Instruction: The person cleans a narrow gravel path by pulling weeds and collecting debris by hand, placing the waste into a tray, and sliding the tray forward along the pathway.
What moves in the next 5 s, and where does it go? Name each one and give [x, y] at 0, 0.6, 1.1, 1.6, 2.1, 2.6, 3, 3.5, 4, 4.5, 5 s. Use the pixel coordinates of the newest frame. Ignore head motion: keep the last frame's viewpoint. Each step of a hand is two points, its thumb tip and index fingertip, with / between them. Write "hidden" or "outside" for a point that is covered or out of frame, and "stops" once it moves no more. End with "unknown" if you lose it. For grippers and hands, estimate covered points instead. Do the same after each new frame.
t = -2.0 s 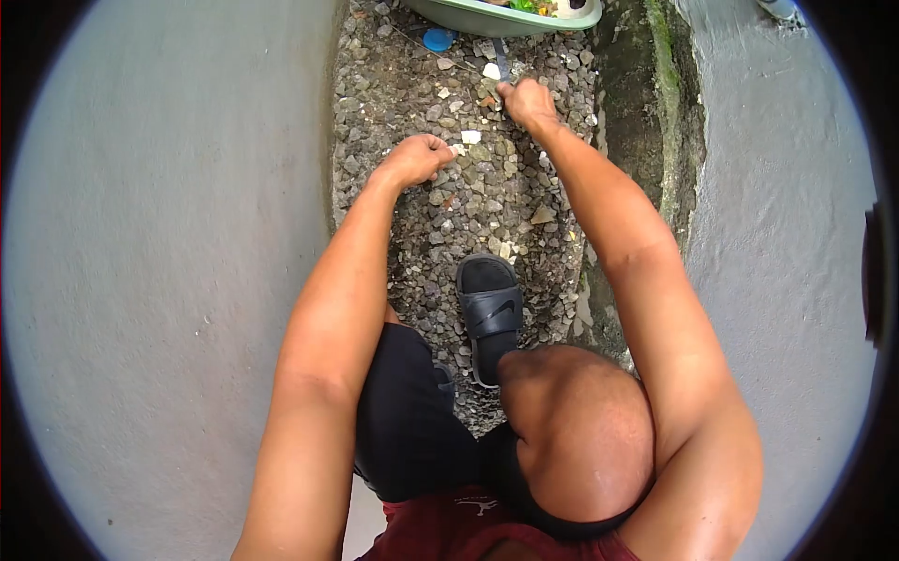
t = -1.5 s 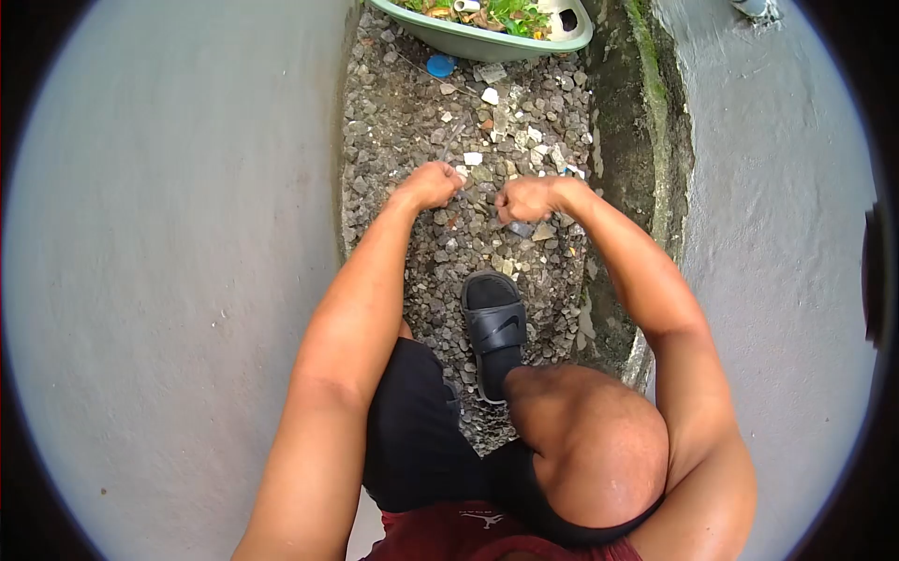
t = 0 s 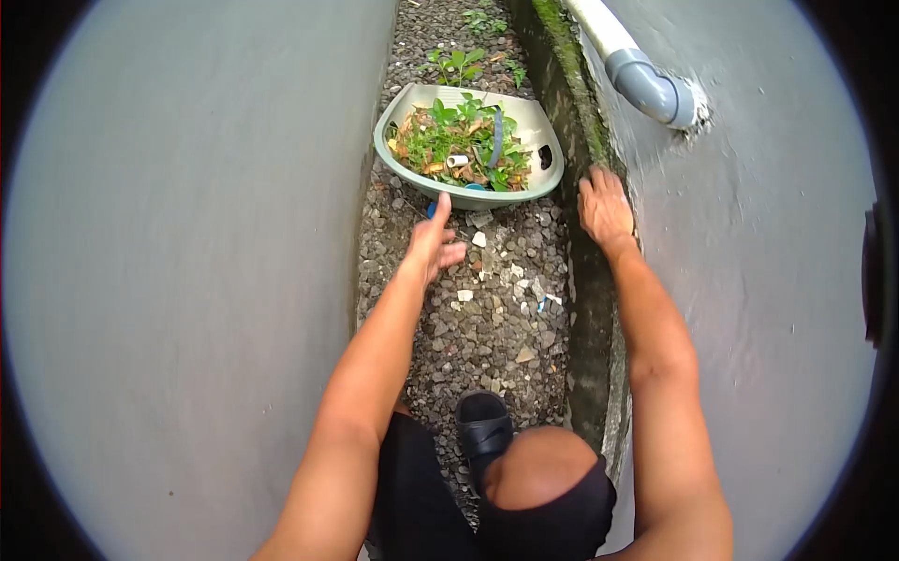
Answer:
pale green plastic tray: [468, 144] [467, 78] [454, 33] hidden hidden hidden hidden hidden hidden hidden hidden
leafy green weed bunch: [454, 65] [454, 65] [454, 65] [454, 65] [457, 75] [434, 56] [432, 94] [431, 104] [475, 115] [464, 68] [483, 127]
left hand: [444, 200]/[439, 219] [424, 130]/[429, 140] [439, 29]/[439, 36] [430, 49]/[434, 57] [451, 96]/[449, 100] [427, 62]/[420, 64] [398, 123]/[390, 120] [404, 116]/[401, 120] [448, 144]/[438, 139] [466, 104]/[465, 108] [450, 129]/[452, 129]

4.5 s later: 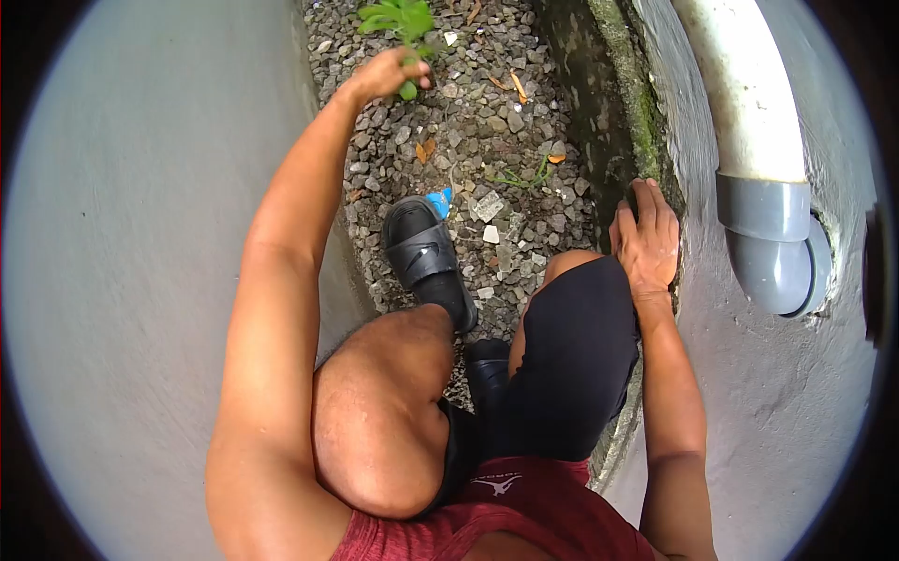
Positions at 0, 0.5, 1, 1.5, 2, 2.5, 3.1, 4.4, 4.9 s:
leafy green weed bunch: [402, 28] [460, 99] [468, 97] [457, 94] [461, 117] [466, 140] [467, 140] [559, 203] [559, 144]
left hand: [428, 63]/[427, 63] [416, 92]/[420, 87] [426, 96]/[419, 95] [424, 111]/[407, 113] outside [426, 153]/[421, 135] [418, 150]/[412, 147] [527, 188]/[533, 183] [528, 157]/[531, 145]

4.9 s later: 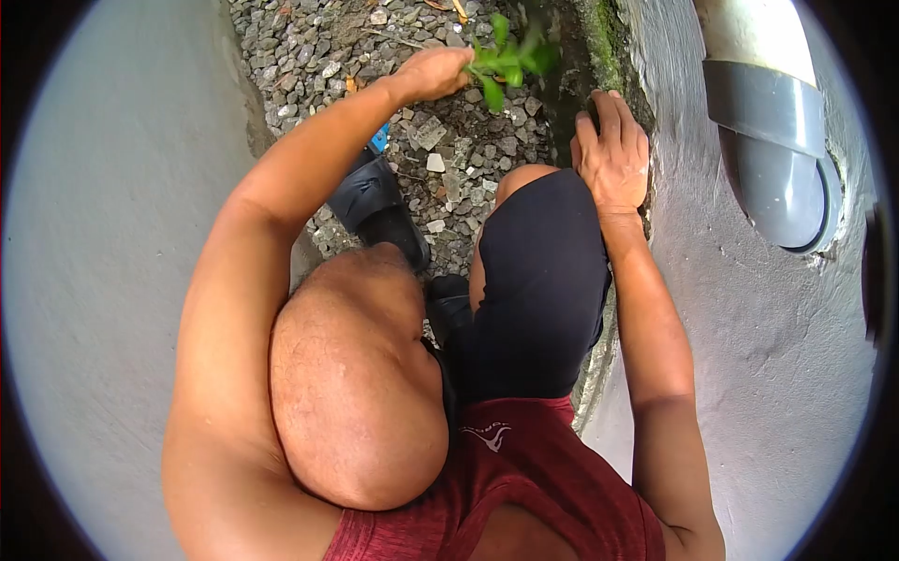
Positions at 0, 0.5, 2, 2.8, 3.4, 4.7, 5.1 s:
leafy green weed bunch: [506, 62] [490, 99] outside outside outside hidden hidden
left hand: [470, 76]/[474, 64] [453, 80]/[451, 73] outside outside outside unknown

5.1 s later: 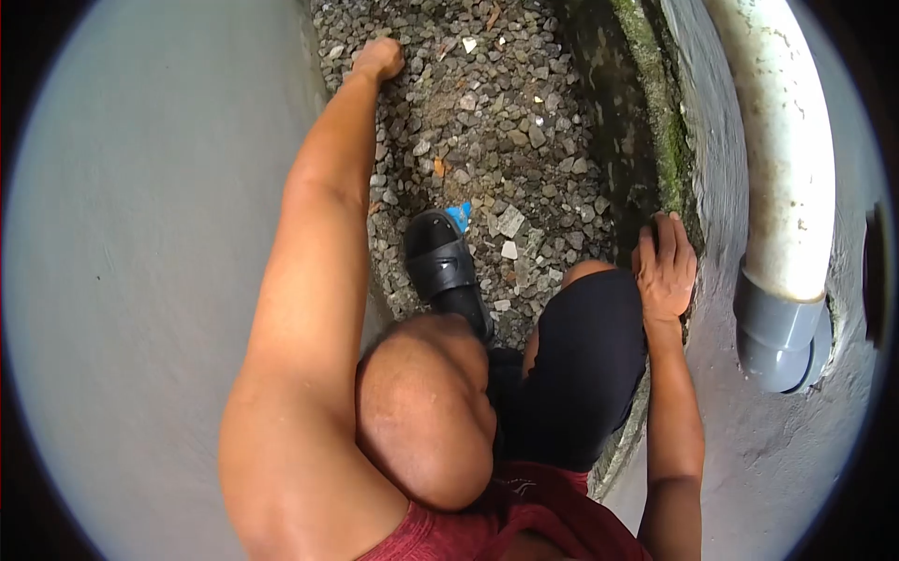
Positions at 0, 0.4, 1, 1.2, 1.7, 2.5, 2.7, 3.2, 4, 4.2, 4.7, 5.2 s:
round blue plastic lid: [458, 216] [458, 216] [458, 216] [458, 216] [463, 223] [463, 221] [461, 229] [450, 194] [439, 50] [457, 91] [466, 107] [446, 124]
left hand: [396, 53]/[394, 52] [424, 116]/[422, 113] [457, 141]/[450, 142] [479, 165]/[484, 169] [470, 222]/[452, 203] [477, 219]/[447, 196] [481, 225]/[451, 198] [421, 166]/[413, 153] [471, 78]/[427, 46] [470, 118]/[434, 91] [468, 119]/[460, 107] [438, 128]/[430, 117]

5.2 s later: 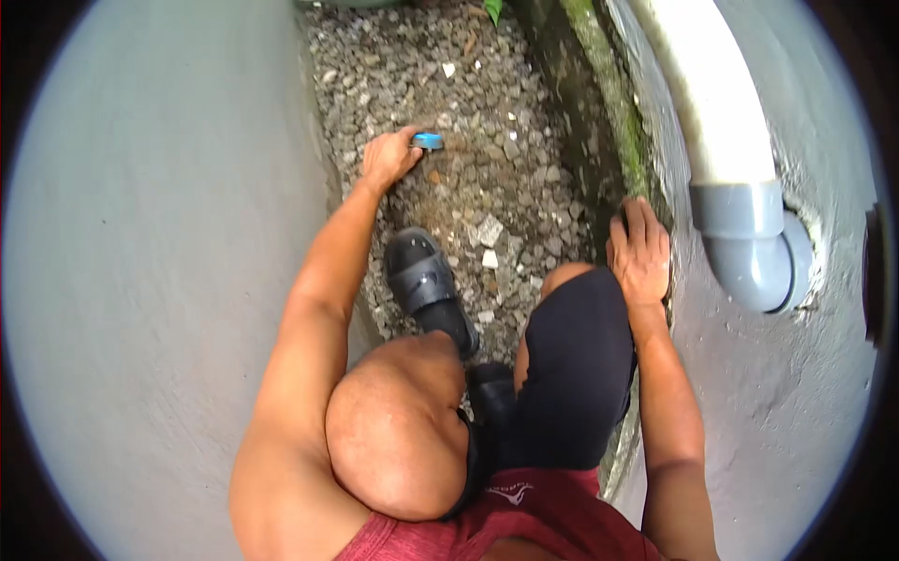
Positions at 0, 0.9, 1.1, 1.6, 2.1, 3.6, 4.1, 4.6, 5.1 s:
round blue plastic lid: [427, 142] outside outside stops
left hand: [419, 142]/[412, 133] outside [321, 6]/[320, 22] [343, 143]/[339, 138] [353, 160]/[350, 159] [471, 250]/[472, 245] [471, 258]/[469, 256] [383, 122]/[384, 126] [352, 167]/[349, 169]

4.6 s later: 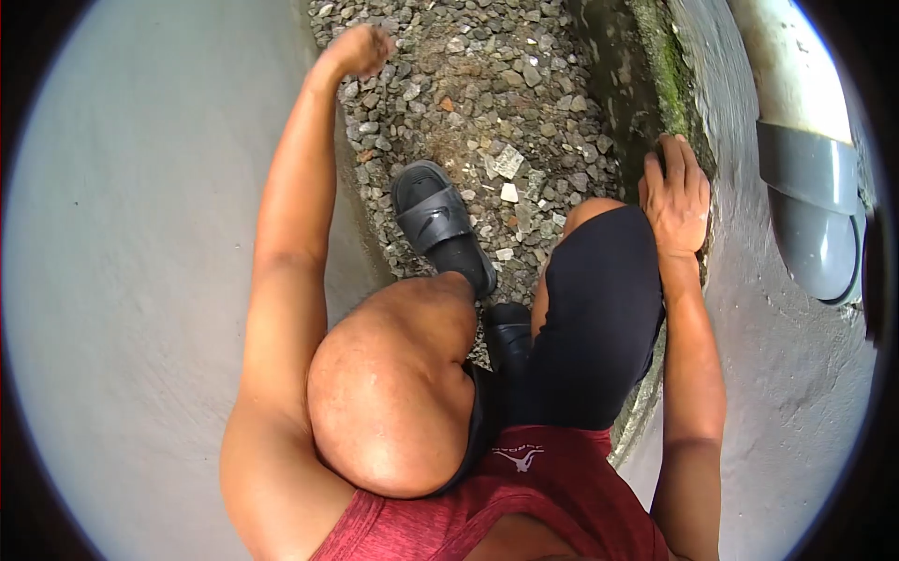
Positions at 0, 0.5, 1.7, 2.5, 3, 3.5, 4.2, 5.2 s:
left hand: [386, 49]/[387, 53] [355, 99]/[353, 102] [426, 20]/[413, 25] [421, 28]/[409, 11] [395, 80]/[380, 80] [401, 99]/[389, 102] [313, 182]/[326, 174] [311, 244]/[312, 210]
right hand: [656, 168]/[655, 156] [656, 172]/[654, 156] [657, 174]/[657, 156] [655, 179]/[659, 166] [616, 171]/[636, 137] unknown

